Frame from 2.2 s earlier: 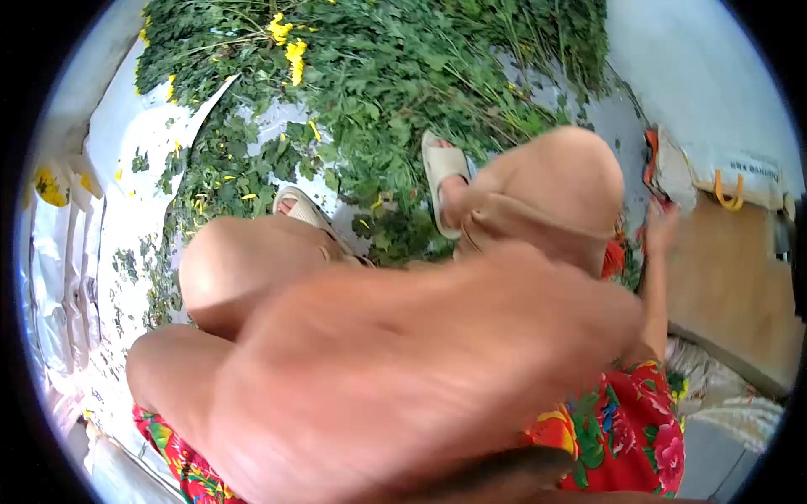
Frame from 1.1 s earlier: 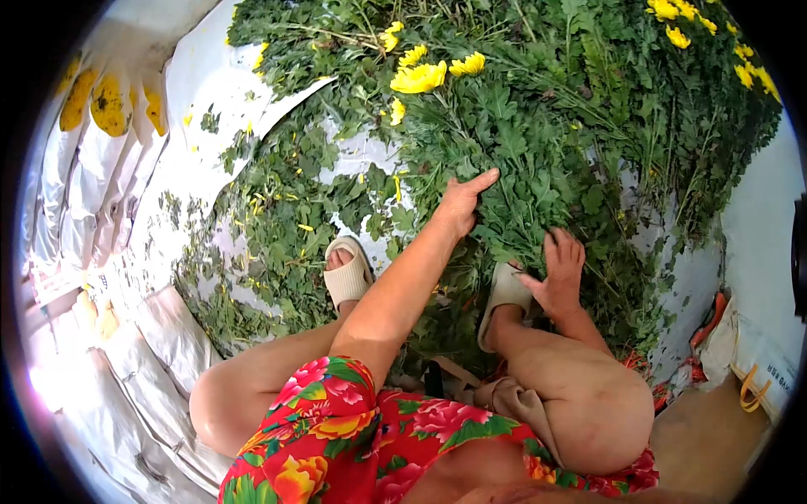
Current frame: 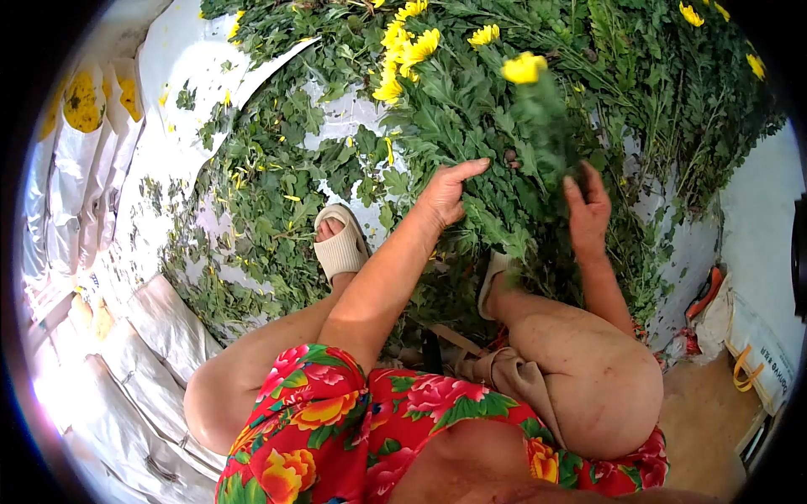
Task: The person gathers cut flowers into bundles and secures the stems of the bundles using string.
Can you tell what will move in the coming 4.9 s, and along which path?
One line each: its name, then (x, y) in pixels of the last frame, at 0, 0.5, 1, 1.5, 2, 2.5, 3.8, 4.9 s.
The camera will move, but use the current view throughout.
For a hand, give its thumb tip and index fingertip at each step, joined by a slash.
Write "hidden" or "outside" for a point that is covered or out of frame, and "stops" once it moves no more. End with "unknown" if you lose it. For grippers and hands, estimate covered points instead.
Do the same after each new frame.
bunch of yellow chrysanthemums: (467, 145) (482, 135) (445, 141) (444, 128) (435, 142) (446, 144) (440, 151) (439, 136)
left hand: (486, 160)/(500, 150) (496, 152)/(504, 149) (449, 138)/(467, 134) (424, 114)/(441, 112) (431, 120)/(453, 116) (444, 128)/(466, 126) (427, 143)/(439, 144) (430, 138)/(445, 138)
right hand: (563, 183)/(569, 163) (519, 193)/(524, 167) (532, 157)/(534, 137) (529, 195)/(529, 180) (550, 187)/(557, 175) (555, 163)/(562, 145) (548, 151)/(558, 129) (525, 164)/(524, 152)

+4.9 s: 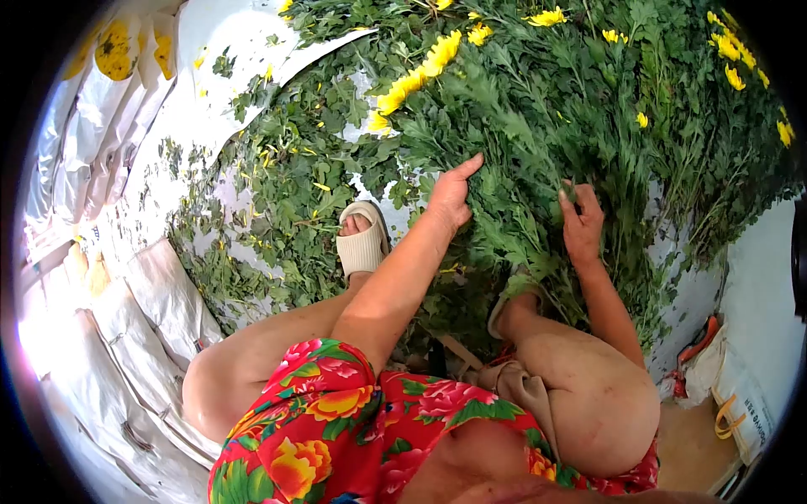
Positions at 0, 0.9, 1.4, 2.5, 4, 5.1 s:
bunch of yellow chrysanthemums: (479, 151) (576, 160) outside (477, 181) (419, 163) (409, 132)
left hand: (480, 154)/(492, 156) (595, 277)/(609, 225) outside/(584, 473) (535, 292)/(553, 246) (406, 133)/(420, 123) (415, 126)/(440, 118)
right hand: (564, 195)/(564, 183) (628, 306)/(677, 236) (626, 466)/(673, 478) (569, 326)/(609, 239) (644, 113)/(653, 108) (615, 219)/(619, 127)

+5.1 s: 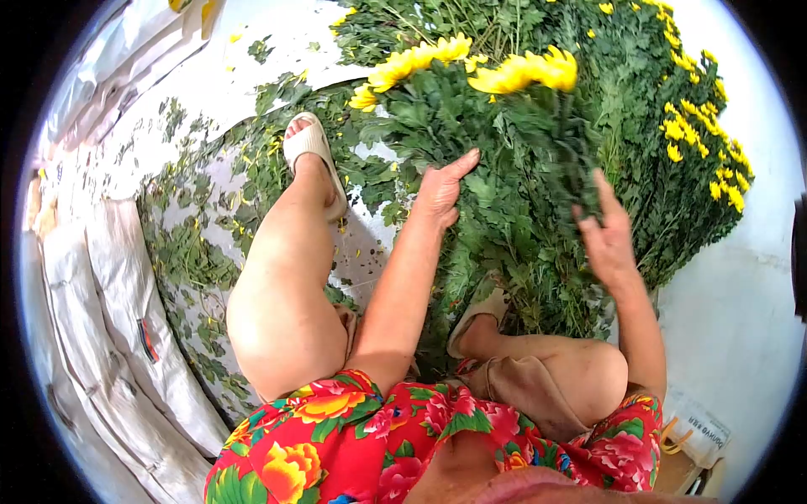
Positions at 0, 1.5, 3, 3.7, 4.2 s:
bunch of yellow chrysanthemums: (460, 151) (424, 189) (424, 196) (417, 196) (411, 189)
leafy yellow chrysanthemum stems: hidden (505, 151) (505, 151) (490, 159) (500, 143)
left hand: (473, 147)/(478, 149) (418, 161)/(419, 158) (423, 170)/(426, 169) (416, 170)/(417, 172) (411, 173)/(413, 173)
right hand: (587, 220)/(593, 169) (534, 190)/(543, 178) (498, 170)/(497, 163) (501, 183)/(504, 174) (520, 178)/(524, 162)

